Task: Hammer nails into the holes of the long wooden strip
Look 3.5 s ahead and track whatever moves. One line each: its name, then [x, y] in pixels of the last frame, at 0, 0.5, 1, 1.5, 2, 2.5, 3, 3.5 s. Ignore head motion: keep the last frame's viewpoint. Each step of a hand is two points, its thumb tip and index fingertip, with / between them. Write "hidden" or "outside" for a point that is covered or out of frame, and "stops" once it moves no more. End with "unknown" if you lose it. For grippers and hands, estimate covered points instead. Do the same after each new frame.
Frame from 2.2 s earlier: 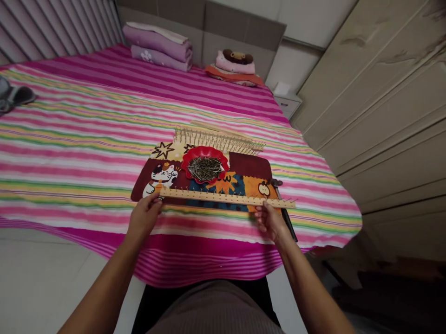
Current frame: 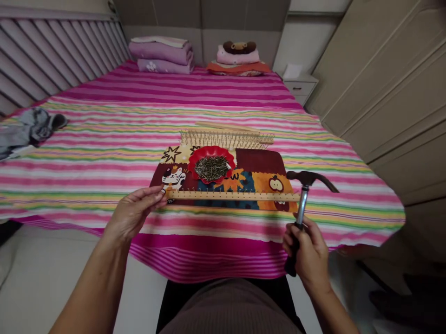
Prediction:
claw hammer: [300, 216] [240, 220] [230, 218] [186, 206] [178, 206] [210, 223] [230, 235] [231, 235]
small metal nail: [165, 189] [170, 191] [173, 192] [176, 194] [175, 195] [174, 193] hidden hidden
left hand: [162, 196]/[159, 189] [169, 192]/[167, 189] [171, 193]/[172, 192] [172, 195]/[173, 198] [171, 196]/[173, 197] [172, 195]/[172, 195] [194, 174]/[196, 175] [202, 176]/[201, 177]
right hand: [291, 225]/[296, 218] [240, 236]/[239, 225] [233, 233]/[230, 224] [193, 218]/[185, 202] [191, 219]/[179, 199] [223, 238]/[212, 219] [242, 245]/[231, 232] [242, 246]/[233, 234]

